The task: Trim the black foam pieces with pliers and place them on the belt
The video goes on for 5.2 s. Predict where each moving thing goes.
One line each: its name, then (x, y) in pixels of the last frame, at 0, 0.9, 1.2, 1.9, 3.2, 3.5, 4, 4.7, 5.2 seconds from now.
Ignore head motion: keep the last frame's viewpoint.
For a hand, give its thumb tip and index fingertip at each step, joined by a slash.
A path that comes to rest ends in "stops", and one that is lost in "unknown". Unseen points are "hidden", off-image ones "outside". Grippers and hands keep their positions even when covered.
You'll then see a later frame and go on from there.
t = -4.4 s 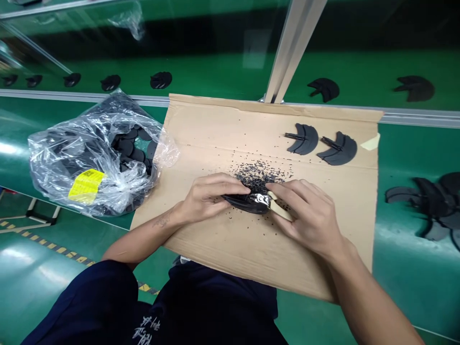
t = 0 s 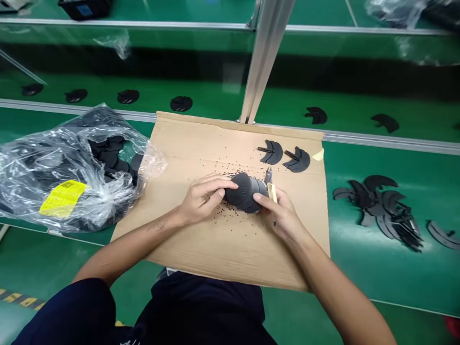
cream-handled pliers: (271, 188) (259, 196) (259, 197) (258, 208) (257, 214) (251, 202) (249, 205) (252, 200) (254, 202)
black crescent foam piece with stem: (252, 194) (242, 199) (240, 199) (236, 201) (230, 203) (223, 198) (224, 203) (224, 203) (227, 197)
small rounded black foam pad: (238, 189) (228, 195) (227, 196) (224, 201) (220, 203) (214, 199) (216, 203) (216, 204) (217, 197)
left hand: (231, 188)/(239, 189) (234, 194)/(231, 181) (235, 191)/(232, 194) (237, 206)/(238, 193) (233, 207)/(240, 196) (230, 205)/(234, 194) (232, 208)/(236, 200) (233, 211)/(236, 199) (231, 199)/(230, 189)
right hand: (251, 192)/(252, 189) (239, 201)/(239, 191) (239, 200)/(240, 192) (242, 204)/(242, 201) (240, 210)/(241, 206) (246, 199)/(242, 194) (245, 200)/(242, 197) (251, 196)/(247, 195) (239, 201)/(242, 195)

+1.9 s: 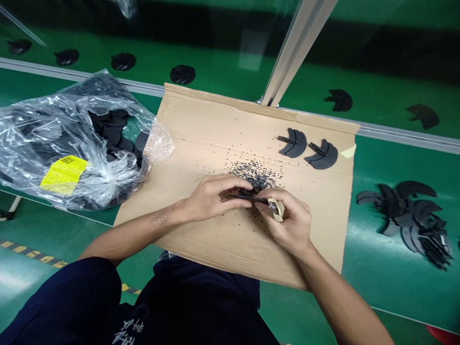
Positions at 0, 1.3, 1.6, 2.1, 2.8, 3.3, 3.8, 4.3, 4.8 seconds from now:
cream-handled pliers: (276, 208) (275, 215) (267, 199) (264, 202) (267, 197) (269, 199) (252, 222) (267, 202) (266, 205)
black crescent foam piece with stem: (250, 196) (245, 201) (237, 194) (237, 200) (236, 200) (241, 193) (244, 200) (244, 205) (245, 208)
small rounded black foam pad: (237, 196) (233, 198) (226, 192) (228, 197) (228, 198) (229, 190) (232, 195) (236, 201) (236, 205)
left hand: (251, 203)/(253, 189) (247, 204)/(257, 193) (244, 201)/(249, 190) (246, 205)/(251, 196) (246, 208)/(251, 195) (246, 195)/(245, 183) (238, 191)/(248, 189) (239, 199)/(251, 194) (240, 204)/(251, 200)
right hand: (257, 200)/(257, 198) (254, 207)/(257, 204) (260, 195)/(257, 189) (260, 196)/(256, 193) (266, 192)/(262, 191) (253, 196)/(256, 190) (256, 206)/(249, 207) (266, 195)/(260, 191) (271, 196)/(262, 192)

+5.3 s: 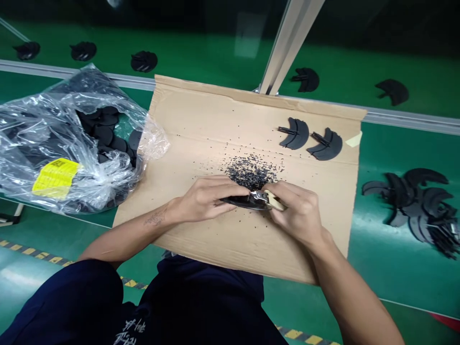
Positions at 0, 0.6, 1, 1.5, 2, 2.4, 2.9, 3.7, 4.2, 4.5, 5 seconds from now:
cream-handled pliers: (267, 199) (276, 184) (265, 191) (265, 193) (287, 192) (299, 186) (305, 184) (296, 188) (283, 193) stops
black crescent foam piece with stem: (244, 201) (221, 110) (220, 67) (191, 65) stops
black crescent foam piece with stem: (306, 80) (306, 80) (306, 80) (293, 74) (237, 148) (269, 185) (274, 184) (265, 186) (256, 192) (257, 192) (253, 200)
small rounded black foam pad: (234, 200) (217, 112) hidden hidden hidden hidden hidden hidden hidden hidden hidden
small rounded black foam pad: hidden hidden hidden hidden hidden hidden hidden (240, 182) (239, 187) (241, 187) (242, 198)
left hand: (240, 203)/(253, 195) (211, 89)/(223, 93) (243, 67)/(237, 65) (300, 61)/(296, 55) (222, 142)/(218, 146) (166, 137)/(161, 145) (125, 114)/(139, 108) (249, 181)/(252, 162) (250, 186)/(246, 168) (251, 184)/(251, 170) (251, 196)/(253, 184)
right hand: (269, 191)/(259, 194) (280, 183)/(274, 179) (271, 193)/(271, 191) (271, 197)/(270, 193) (274, 187)/(272, 163) (274, 180)/(290, 194) (280, 178)/(298, 194) (271, 184)/(273, 188) (260, 189)/(271, 198) (258, 191)/(270, 198) (256, 195)/(264, 194)

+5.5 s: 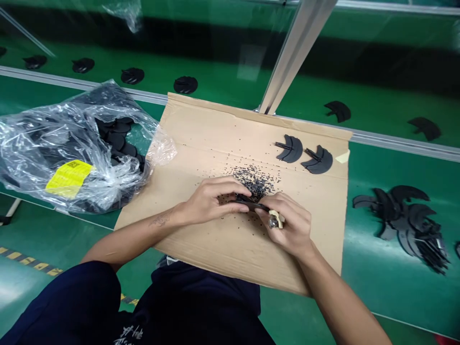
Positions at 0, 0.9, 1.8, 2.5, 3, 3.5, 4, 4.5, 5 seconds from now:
cream-handled pliers: (275, 219) (271, 219) (273, 221) (261, 207) (260, 210) (261, 209) (262, 205) (267, 200) (262, 234)
black crescent foam piece with stem: (248, 202) (245, 205) (246, 208) (236, 203) (238, 208) (238, 206) (235, 200) (239, 187) (247, 202)
small rounded black foam pad: (233, 199) (234, 202) (234, 206) (227, 202) (230, 207) (230, 205) (226, 199) (226, 186) (231, 193)
left hand: (250, 208)/(251, 195) (249, 211)/(256, 199) (251, 216)/(261, 202) (243, 210)/(251, 200) (243, 215)/(250, 203) (245, 213)/(252, 203) (244, 209)/(249, 197) (241, 190)/(243, 180) (236, 194)/(249, 193)
right hand: (256, 208)/(256, 207) (253, 212)/(251, 206) (253, 210)/(252, 210) (254, 202)/(250, 198) (257, 204)/(250, 199) (258, 203)/(252, 198) (264, 200)/(258, 204) (255, 196)/(255, 191) (250, 215)/(248, 214)

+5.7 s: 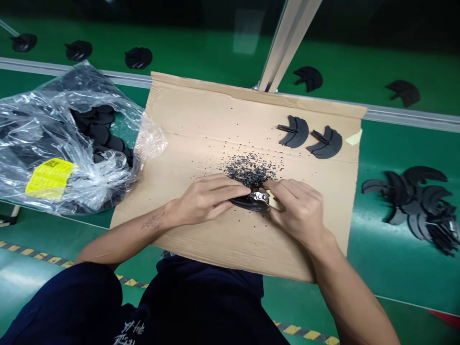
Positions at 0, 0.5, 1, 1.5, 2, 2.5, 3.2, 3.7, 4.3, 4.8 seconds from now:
cream-handled pliers: (267, 198) (263, 201) (276, 190) (269, 207) (279, 198) (265, 205) (273, 204) (279, 210) (295, 197) (301, 189)
black crescent foam piece with stem: (249, 201) (247, 205) (242, 198) (250, 192) (232, 106) (226, 59) (204, 53) (168, 44) stops
black crescent foam piece with stem: (309, 78) (309, 78) (309, 78) (309, 78) (309, 78) (309, 78) (278, 3) (249, 201) (270, 188) (271, 187)
small rounded black foam pad: (239, 200) (239, 205) (236, 198) (236, 189) (213, 110) hidden hidden hidden hidden hidden
left hand: (236, 198)/(252, 194) (233, 195)/(247, 194) (231, 195)/(242, 189) (231, 180)/(245, 179) (224, 103)/(222, 107) (229, 61)/(233, 68) (224, 43)/(210, 53) (216, 185)/(218, 190) (115, 104)/(114, 108) (185, 156)/(189, 149)
right hand: (272, 190)/(261, 187) (273, 198)/(259, 194) (266, 186)/(263, 186) (258, 198)/(253, 189) (271, 192)/(264, 184) (268, 200)/(264, 194) (272, 197)/(267, 182) (258, 201)/(259, 202) (272, 188)/(281, 197) (277, 179)/(291, 196)

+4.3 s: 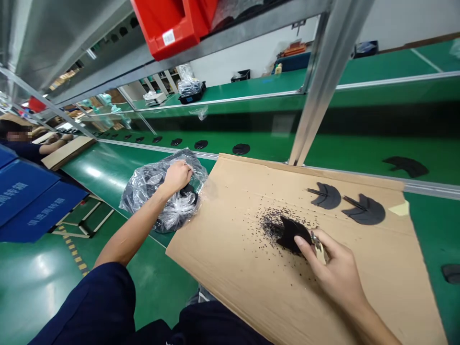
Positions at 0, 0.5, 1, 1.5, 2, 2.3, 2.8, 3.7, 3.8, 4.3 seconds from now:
cream-handled pliers: (318, 249) (323, 242) (313, 245) (309, 247) (304, 254) (308, 256) (306, 263) (301, 268) (300, 267) (306, 257)
black crescent foam piece with stem: (294, 236) (297, 237) (288, 241) (285, 242) (281, 250) (281, 246) (277, 244) (273, 247) (272, 248) (274, 242)
small rounded black foam pad: hidden (236, 204) (272, 235) (269, 236) (268, 244) (269, 242) (265, 240) (262, 243) (261, 244) (261, 238)
left hand: (196, 169)/(193, 171) (236, 201)/(237, 198) (279, 236)/(279, 218) (277, 236)/(280, 229) (277, 247)/(283, 237) (277, 244)/(277, 241) (279, 251)/(283, 237) (276, 250)/(281, 242) (275, 251)/(277, 245) (273, 245)/(281, 234)
right hand: (295, 235)/(308, 249) (299, 229)/(318, 251) (289, 236)/(301, 251) (285, 240)/(299, 254) (277, 245)/(284, 248) (284, 243)/(288, 245) (285, 251)/(284, 248) (285, 255)/(279, 251) (284, 254)/(279, 252) (283, 249)/(285, 246)

